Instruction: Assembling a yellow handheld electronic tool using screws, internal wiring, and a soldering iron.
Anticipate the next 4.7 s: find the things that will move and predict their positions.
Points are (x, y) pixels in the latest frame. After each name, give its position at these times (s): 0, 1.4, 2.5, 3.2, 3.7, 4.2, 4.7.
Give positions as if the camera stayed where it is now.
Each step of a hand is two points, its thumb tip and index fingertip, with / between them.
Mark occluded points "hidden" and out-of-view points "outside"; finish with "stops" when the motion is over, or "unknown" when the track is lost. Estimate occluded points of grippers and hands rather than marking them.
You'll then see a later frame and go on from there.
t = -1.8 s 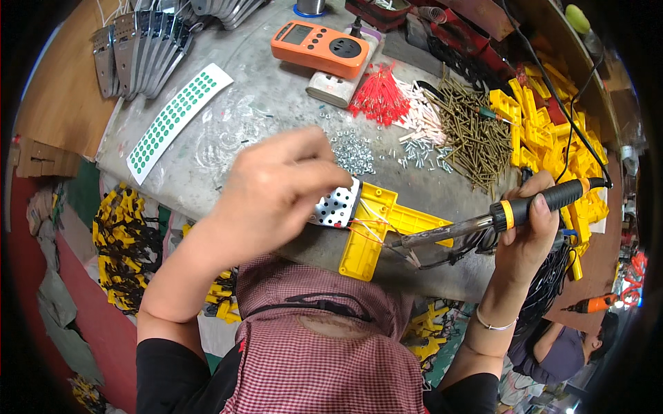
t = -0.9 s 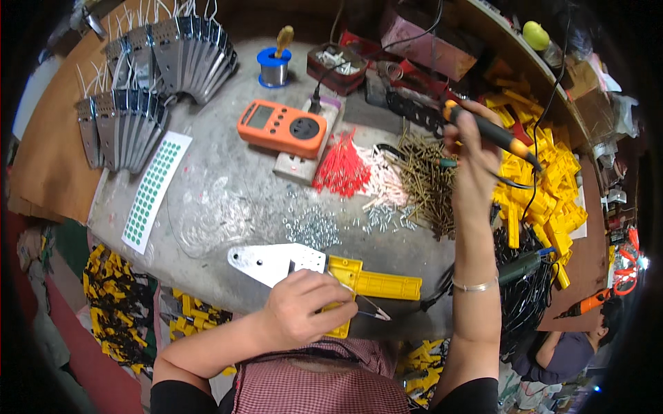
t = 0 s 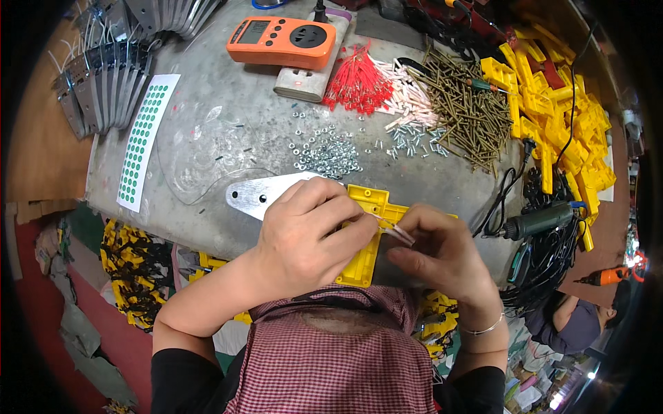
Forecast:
yellow tool body with metal heating plate: (337, 209) (336, 210) (350, 216) (349, 213) (341, 213) (336, 210) (357, 192)
small green and orange screwdriver: (487, 86) (487, 86) (487, 86) (504, 82) (451, 222) (418, 213) (415, 201)
black power cord with plug: (497, 207) (497, 207) (511, 196) (504, 186) stops
left hand: (352, 238)/(368, 222) (355, 226)/(372, 212) (352, 239)/(363, 228) (351, 223)/(355, 233) (357, 232)/(359, 226) (368, 225)/(373, 207) (353, 240)/(367, 238)
right hand: (393, 246)/(399, 239) (391, 234)/(401, 232) (401, 269)/(392, 246) (503, 87)/(504, 69) (551, 213)/(485, 263) (453, 213)/(435, 247) (467, 168)/(443, 225)

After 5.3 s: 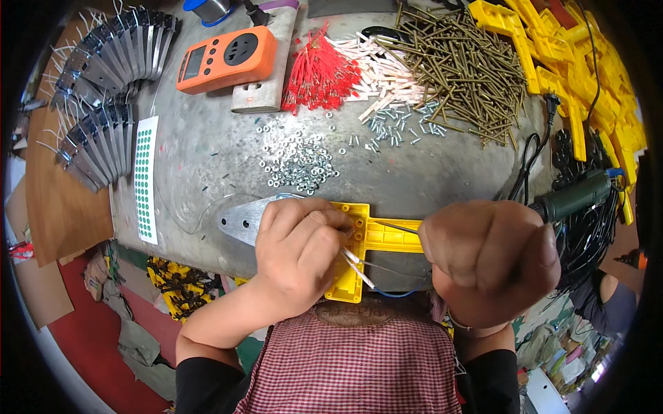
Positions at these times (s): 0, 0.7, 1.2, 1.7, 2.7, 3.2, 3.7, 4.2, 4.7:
yellow tool body with metal heating plate: (331, 228) (319, 224) (311, 226) (326, 227) (325, 222) (317, 223) (310, 224) (302, 218) (300, 208)
small green and orange screwdriver: (427, 234) (385, 237) (427, 129) (447, 58) stops
black power cord with plug: (524, 174) (524, 174) (524, 174) (524, 174) (515, 200) (525, 188) (508, 185) stops
left hand: (340, 248)/(336, 238) (343, 239)/(346, 227) (444, 328)/(482, 287) (369, 306)/(373, 262) (358, 263)/(380, 247) (352, 259)/(385, 227) (349, 272)/(372, 233) (341, 263)/(368, 229) (334, 257)/(359, 225)
right hand: (547, 233)/(473, 283) (399, 267)/(390, 282) (359, 204)/(364, 201) (416, 202)/(383, 184) (488, 263)/(486, 244) (468, 236)/(468, 220) (512, 155)/(515, 140) unknown

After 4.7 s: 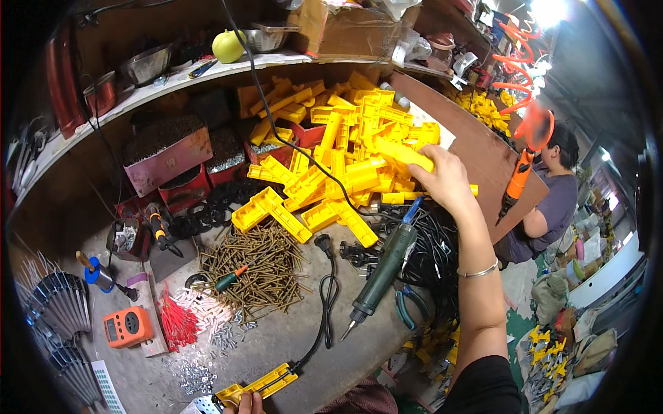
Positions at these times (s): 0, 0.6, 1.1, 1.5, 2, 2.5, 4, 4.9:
yellow tool body with metal heating plate: (220, 401) (219, 400) (228, 405) (231, 400) (237, 400) (230, 401) (222, 397) (206, 395)
yellow plastic housing cover: hidden (455, 189) (344, 319) (334, 309) (314, 356) (271, 397) (242, 397) (236, 399)
yellow plastic housing half: (404, 154) (416, 164) (416, 164) hidden hidden hidden hidden hidden
left hand: outside/(254, 395) outside/(254, 395) outside/(257, 395) outside/(259, 392) outside/(261, 390) outside outside/(244, 409) outside/(250, 410)
right hand: (411, 168)/(420, 154) (434, 182)/(440, 167) (349, 299)/(315, 289) (342, 294)/(323, 282) (291, 373)/(281, 339) (280, 390)/(257, 372) (248, 377)/(245, 363) (241, 369)/(269, 376)

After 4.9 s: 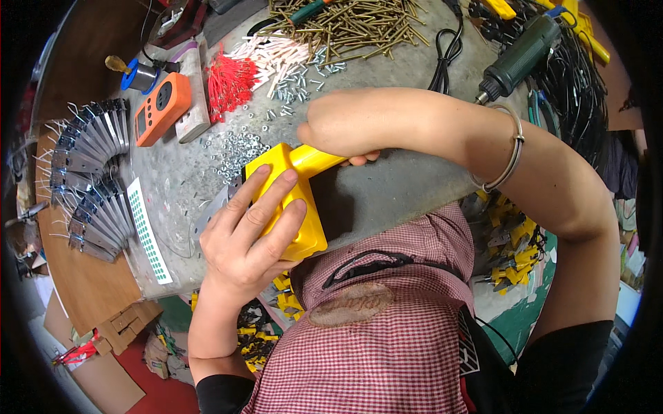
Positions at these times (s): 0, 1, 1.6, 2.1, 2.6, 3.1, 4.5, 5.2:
yellow tool body with metal heating plate: (249, 186) (281, 194) (290, 197) (293, 195) (283, 201) (279, 201) (280, 193) (279, 188)
yellow plastic housing cover: (288, 186) (319, 190) (320, 191) (319, 192) (315, 195) (310, 197) (311, 187) (307, 181)
small silver screw: hidden hidden (289, 116) (268, 172) stops
left hand: (307, 240)/(303, 204) (355, 253)/(332, 191) (336, 242)/(337, 202) (335, 238)/(343, 205) (330, 242)/(339, 208) (329, 241)/(333, 203) (344, 242)/(332, 190) (340, 237)/(332, 186)
right hand: (307, 137)/(345, 155) (315, 105)/(291, 88) (306, 113)/(300, 111) (296, 162)/(280, 164) (378, 133)/(362, 126) (388, 133)/(369, 124) (385, 219)/(376, 212) (362, 256)/(348, 250)

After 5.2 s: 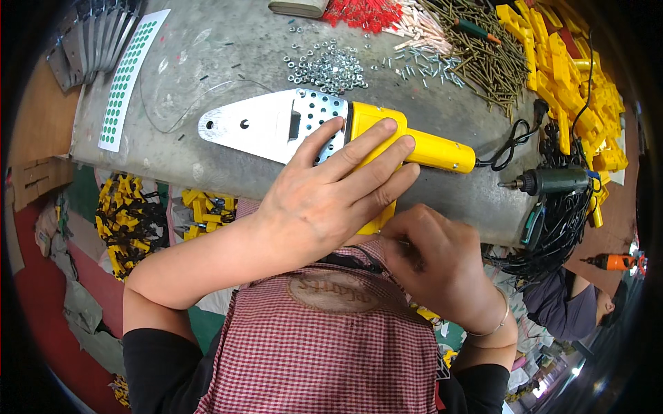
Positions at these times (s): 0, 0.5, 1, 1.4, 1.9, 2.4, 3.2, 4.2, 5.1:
yellow tool body with metal heating plate: (347, 129) (346, 129) (345, 129) (337, 130) (345, 124) (339, 131) (354, 135) (366, 131) (324, 132)
yellow plastic housing cover: (383, 145) (383, 146) (380, 149) (374, 152) (381, 148) (376, 154) (385, 159) (393, 156) (365, 153)
dark green electric screwdriver: (554, 181) (554, 181) (554, 181) (554, 181) (554, 181) (554, 181) (554, 181) (554, 181) (582, 203)
left hand: (371, 214)/(409, 167) (371, 220)/(410, 168) (352, 238)/(409, 165) (338, 223)/(401, 170) (338, 223)/(412, 163) (344, 264)/(397, 166) (375, 154)/(402, 139) (407, 157)/(436, 136) (412, 174)/(434, 140)
right hand: (391, 244)/(393, 233) (410, 236)/(417, 231) (379, 246)/(390, 239) (400, 199)/(405, 179) (396, 238)/(411, 228) (367, 261)/(350, 233) (468, 107)/(471, 97) (385, 179)/(389, 176) (598, 201)/(589, 158)

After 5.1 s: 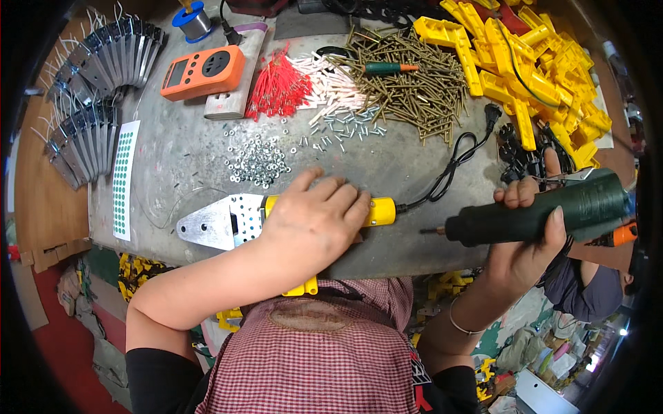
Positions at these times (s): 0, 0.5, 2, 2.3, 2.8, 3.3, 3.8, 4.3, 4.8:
yellow tool body with metal heating plate: (266, 217) (279, 223) (299, 223) (319, 220) (320, 214) (292, 190) (291, 187) (291, 190) (302, 189)
yellow plastic housing cover: (302, 226) (307, 224) (324, 224) (339, 219) (337, 216) (319, 199) (311, 191) (314, 197) (325, 190)
dark green electric screwdriver: (539, 215) (466, 208) (318, 221) (236, 205) (267, 216) (292, 354) (264, 329) (459, 336) (321, 338)
left hand: (351, 232)/(361, 200) (363, 234)/(365, 210) (323, 287)/(346, 259) (334, 293)/(351, 269) (337, 296)/(349, 268) (318, 247)/(342, 218) (326, 250)/(338, 227) (325, 255)/(340, 230) (342, 251)/(343, 236)
right hand: (558, 209)/(548, 154) (525, 267)/(487, 167) outside/(412, 174) (212, 303)/(276, 145) (249, 182)/(264, 149) (328, 402)/(300, 376) outside/(225, 347) (510, 351)/(530, 293) (360, 371)/(350, 354)

